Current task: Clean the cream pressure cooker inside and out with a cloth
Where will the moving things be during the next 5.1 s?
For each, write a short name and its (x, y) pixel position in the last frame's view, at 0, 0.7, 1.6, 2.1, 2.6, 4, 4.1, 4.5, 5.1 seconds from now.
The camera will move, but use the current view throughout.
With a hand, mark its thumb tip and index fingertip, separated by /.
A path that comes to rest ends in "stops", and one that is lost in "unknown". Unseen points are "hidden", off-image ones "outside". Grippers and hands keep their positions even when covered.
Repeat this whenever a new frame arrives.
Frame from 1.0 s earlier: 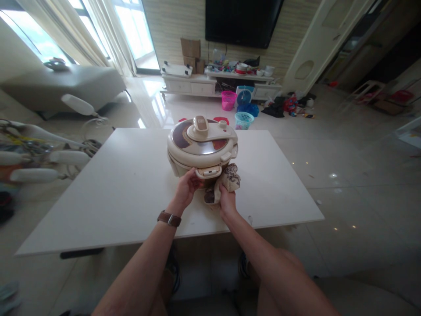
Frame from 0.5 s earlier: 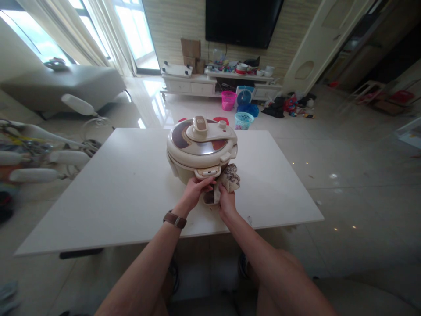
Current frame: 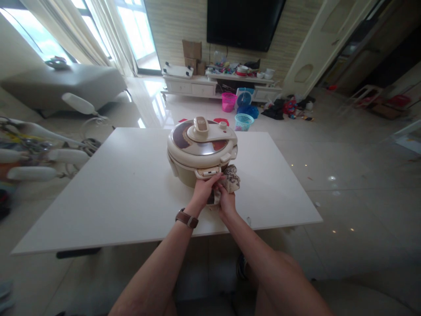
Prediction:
cream pressure cooker: (201, 154) (187, 161) (169, 167) (175, 156) (207, 164) stops
beige and brown patterned cloth: (228, 183) (238, 178) (239, 182) (244, 181) (238, 180) (220, 202) (219, 202) (168, 171) (184, 158)
left hand: (223, 173)/(222, 174) (167, 183)/(164, 186) (186, 178)/(184, 178) (181, 165)/(180, 165) (120, 175)/(126, 179) (209, 218)/(217, 198) (215, 218)/(215, 194) (167, 181)/(161, 172) (190, 175)/(188, 147)
right hand: (218, 184)/(221, 179) (235, 178)/(237, 174) (236, 181)/(237, 179) (242, 181)/(243, 179) (236, 180)/(238, 177) (230, 202)/(228, 194) (224, 203)/(225, 194) (239, 194)/(226, 178) (236, 203)/(223, 195)

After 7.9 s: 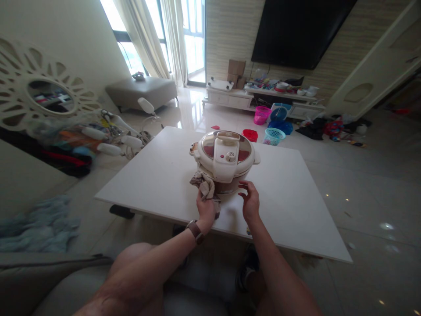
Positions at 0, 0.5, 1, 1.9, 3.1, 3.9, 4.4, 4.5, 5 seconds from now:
beige and brown patterned cloth: (205, 186) (194, 174) (200, 187) (194, 178) (236, 205) (272, 148) (239, 146) (229, 148) (243, 174)
left hand: (214, 185)/(208, 180) (199, 169)/(198, 168) (202, 184)/(201, 182) (197, 175)/(195, 175) (235, 195)/(235, 193) (231, 197)/(234, 196) (225, 199)/(230, 197) (225, 199)/(230, 198) (211, 187)/(212, 193)
right hand: (249, 184)/(240, 183) (248, 184)/(240, 183) (246, 182)/(239, 181) (249, 182)/(243, 182) (249, 191)/(242, 194) (260, 158)/(268, 152) (244, 153)/(243, 146) (239, 157)/(236, 150) (234, 184)/(244, 176)

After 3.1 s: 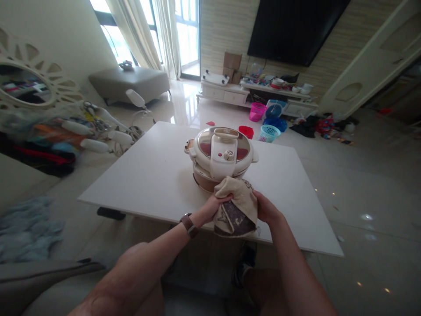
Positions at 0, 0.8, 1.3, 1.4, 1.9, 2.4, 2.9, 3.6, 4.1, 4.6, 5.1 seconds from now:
beige and brown patterned cloth: (235, 206) (273, 146) (238, 144) (228, 146) (242, 174) (236, 186) (243, 181) (248, 177) (242, 185) stops
left hand: (234, 196)/(234, 193) (229, 198)/(232, 196) (223, 200)/(228, 198) (223, 200)/(228, 198) (208, 188)/(209, 193) (198, 172)/(203, 180) (200, 169)/(202, 176) stops
right hand: (248, 191)/(240, 194) (261, 158)/(270, 150) (244, 151)/(242, 144) (238, 155)/(235, 148) (233, 184)/(243, 175) (225, 190)/(232, 186) (234, 185)/(240, 178) (240, 180)/(245, 175) (235, 187)/(241, 181) stops

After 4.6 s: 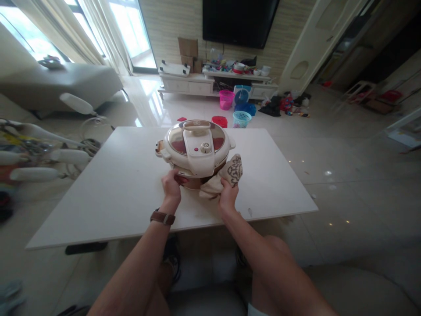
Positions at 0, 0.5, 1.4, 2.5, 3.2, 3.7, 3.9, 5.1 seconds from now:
cream pressure cooker: (196, 154) (196, 154) (196, 154) (196, 154) (198, 156) (212, 164) (212, 164) (207, 146)
beige and brown patterned cloth: (224, 176) (225, 175) (230, 166) (244, 153) (236, 145) (238, 176) (238, 192) (212, 192)
left hand: (177, 171)/(181, 176) (177, 171)/(181, 176) (177, 170)/(180, 176) (188, 171)/(192, 177) (188, 171)/(190, 173) (176, 166)/(180, 168) (182, 173)/(184, 171) (209, 193)/(214, 187)
right hand: (221, 179)/(224, 174) (219, 179)/(223, 173) (224, 174)/(228, 167) (242, 152)/(246, 150) (229, 143)/(227, 143) unknown

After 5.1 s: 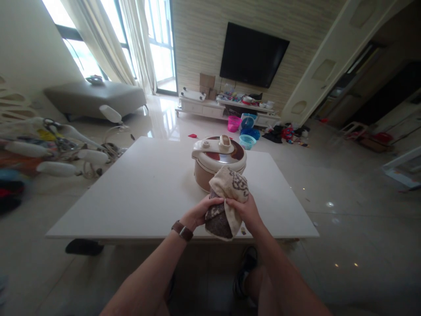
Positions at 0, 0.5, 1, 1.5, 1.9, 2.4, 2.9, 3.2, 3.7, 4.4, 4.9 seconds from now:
beige and brown patterned cloth: (227, 200) (181, 164) (215, 161) (196, 180) (216, 188) (203, 186) (205, 191) (193, 174) (198, 186) (209, 189) (201, 170)
left hand: (225, 200)/(227, 197) (190, 167)/(183, 165) (226, 177)/(224, 158) (202, 178)/(199, 178) (223, 189)/(221, 186) (207, 184)/(206, 183) (198, 184)/(203, 181) (192, 176)/(193, 173) (197, 183)/(199, 182) (200, 183)/(205, 179) (206, 177)/(203, 174)
right hand: (225, 199)/(230, 188) (232, 183)/(235, 184) (234, 179)/(232, 182) (234, 177)/(233, 182) (232, 177)/(232, 182) (232, 177)/(232, 182) (241, 178)/(237, 181) (243, 180)/(240, 181) (242, 178)/(238, 182) (246, 181)/(244, 183) (241, 181)/(241, 183)

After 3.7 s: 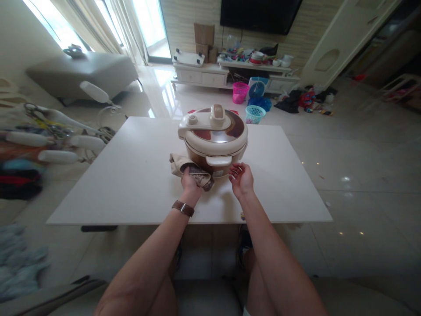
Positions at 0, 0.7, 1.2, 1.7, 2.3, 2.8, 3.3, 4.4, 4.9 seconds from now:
beige and brown patterned cloth: (191, 171) (202, 175) (188, 154) (191, 149) (201, 173) (212, 153) (185, 156) (211, 175) (262, 168)
left hand: (188, 167)/(191, 166) (189, 169)/(196, 163) (195, 161)/(191, 159) (198, 157)/(194, 154) (205, 170)/(204, 168) (215, 170)/(217, 152) (190, 155)/(192, 154) unknown
right hand: (241, 161)/(236, 165) (246, 165)/(244, 167) (240, 164)/(240, 167) (239, 166)/(239, 167) (238, 166)/(239, 166) (238, 167)/(239, 167) (238, 167)/(239, 168) (221, 180)/(219, 176) (262, 175)/(265, 168)

